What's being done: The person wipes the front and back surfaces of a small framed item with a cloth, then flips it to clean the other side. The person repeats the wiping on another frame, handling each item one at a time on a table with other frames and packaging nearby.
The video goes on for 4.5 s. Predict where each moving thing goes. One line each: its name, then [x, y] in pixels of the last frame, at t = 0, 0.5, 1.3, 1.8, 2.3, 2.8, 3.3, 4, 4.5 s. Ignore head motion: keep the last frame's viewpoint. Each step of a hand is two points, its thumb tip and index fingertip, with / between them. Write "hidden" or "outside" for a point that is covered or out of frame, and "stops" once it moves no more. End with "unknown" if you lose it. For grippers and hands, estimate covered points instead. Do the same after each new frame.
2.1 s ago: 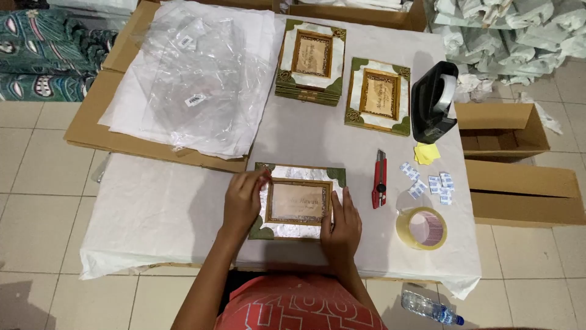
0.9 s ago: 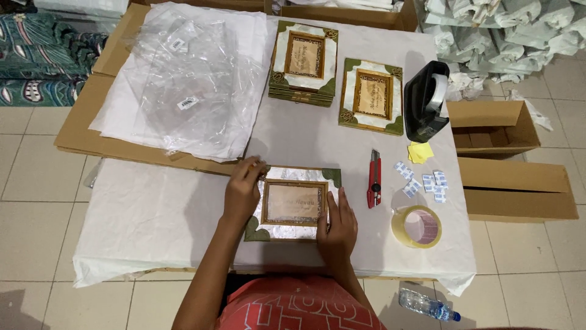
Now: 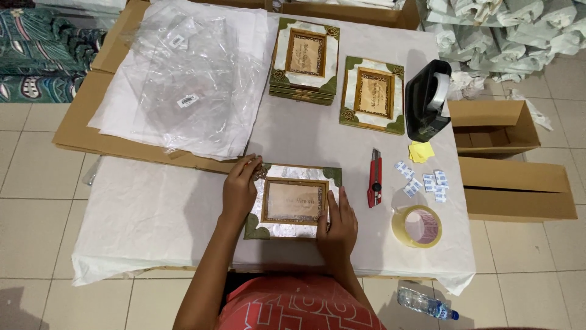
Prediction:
small red multicolored cloth: [253, 162] [249, 173] [260, 163] [273, 165] [259, 166] [256, 197] [251, 228] [258, 204] [265, 187]
left hand: [249, 171]/[260, 160] [248, 182]/[260, 172] [257, 166]/[265, 161] [271, 170]/[283, 165] [257, 170]/[265, 167] [250, 208]/[263, 193] [240, 244]/[258, 224] [251, 212]/[264, 201] [257, 191]/[268, 186]

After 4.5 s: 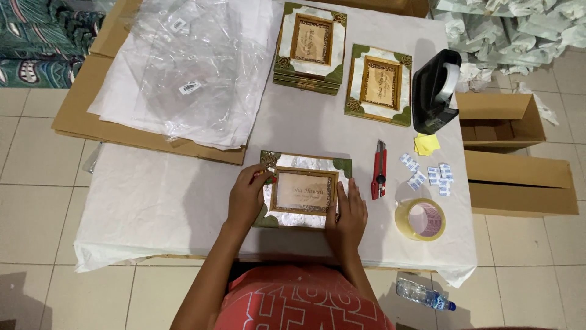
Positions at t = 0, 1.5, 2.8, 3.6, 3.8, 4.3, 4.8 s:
small red multicolored cloth: [267, 177] [272, 173] [288, 219] [301, 224] [289, 221] [272, 216] [272, 178]
left hand: [259, 181]/[270, 175] [265, 174]/[271, 168] [288, 222]/[294, 220] [298, 223]/[304, 224] [280, 227]/[289, 225] [262, 225]/[271, 215] [264, 182]/[271, 178]

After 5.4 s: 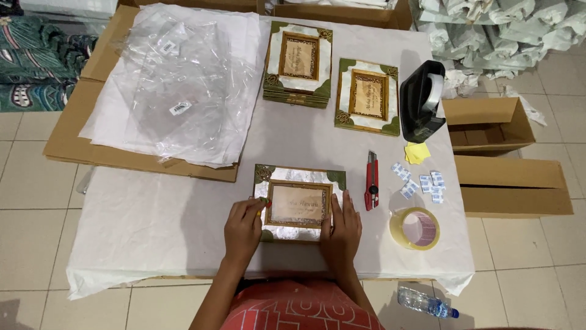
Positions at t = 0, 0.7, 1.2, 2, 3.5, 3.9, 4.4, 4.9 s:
small red multicolored cloth: [264, 204] [286, 236] [258, 212] [279, 235] [262, 196] [263, 186] [273, 191] [309, 176]
left hand: [256, 211]/[264, 205] [275, 252]/[284, 238] [249, 219]/[257, 214] [274, 250]/[274, 236] [256, 203]/[262, 196] [256, 191]/[264, 182] [264, 201]/[273, 189] [306, 182]/[309, 177]

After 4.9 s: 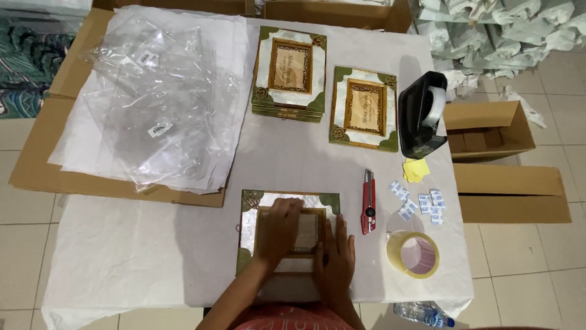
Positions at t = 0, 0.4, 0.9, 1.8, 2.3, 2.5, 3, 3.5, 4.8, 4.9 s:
small red multicolored cloth: [299, 203] [321, 209] [276, 203] [286, 198] [325, 198] [324, 197] [272, 195] [321, 195] [334, 216] [334, 208]
left hand: [295, 209]/[299, 204] [318, 213]/[324, 206] [276, 222]/[256, 189] [255, 239]/[250, 212] [257, 239]/[251, 211] [260, 240]/[251, 211] stops
right hand: [323, 245]/[327, 221] [323, 244]/[326, 221] [320, 245]/[326, 219] [271, 220]/[274, 197] [307, 215]/[317, 194] [303, 217]/[315, 195] [259, 219]/[261, 195] [306, 212]/[314, 192] [317, 237]/[328, 213] [317, 229]/[329, 206]

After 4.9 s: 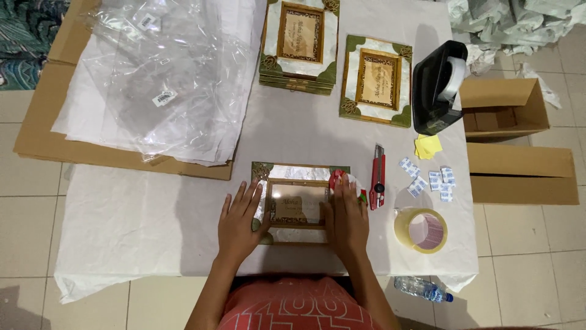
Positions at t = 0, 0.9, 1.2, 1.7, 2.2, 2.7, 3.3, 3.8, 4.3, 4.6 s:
small red multicolored cloth: [343, 182] [345, 197] [347, 216] [342, 189] [342, 189] [328, 218] [278, 216] [272, 211] [303, 215] [281, 203]
left hand: [269, 214]/[262, 185] [287, 248]/[260, 187] [287, 248]/[259, 187] [287, 249]/[260, 188] [288, 249]/[261, 186] [288, 248]/[259, 187] [284, 248]/[251, 186] [273, 248]/[254, 187] [284, 246]/[255, 198] [279, 250]/[248, 196]
right hand: [325, 203]/[338, 180] [331, 225]/[339, 199] [335, 248]/[340, 218] [325, 215]/[336, 189] [326, 220]/[335, 194] [331, 253]/[322, 228] [277, 257]/[266, 232] [266, 246]/[256, 230] [315, 246]/[303, 233] [271, 246]/[267, 222]

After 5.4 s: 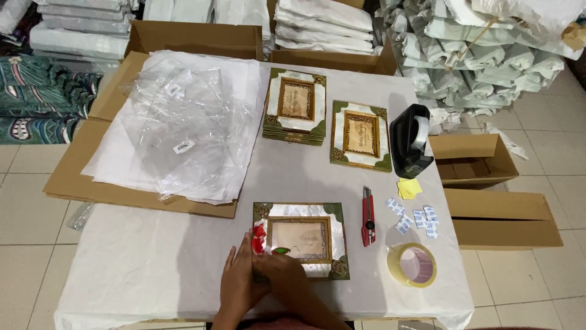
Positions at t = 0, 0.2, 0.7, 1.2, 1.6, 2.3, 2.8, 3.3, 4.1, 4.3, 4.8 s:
small red multicolored cloth: [262, 240] [260, 238] [258, 223] [260, 251] [260, 221] [275, 248] [307, 240] [273, 238] [296, 229] [280, 226] [279, 227]
left hand: [274, 283]/[246, 235] [267, 287]/[248, 237] [284, 282]/[251, 232] [271, 285]/[253, 235] [285, 282]/[256, 234] stops
right hand: [266, 270]/[254, 264] [262, 266]/[258, 258] [261, 231]/[257, 226] [264, 261]/[260, 259] [267, 225]/[261, 221] [285, 259]/[278, 257] [323, 252]/[314, 243] [275, 250]/[267, 241] [300, 237]/[297, 236] [285, 234]/[281, 230] [286, 233]/[281, 231]

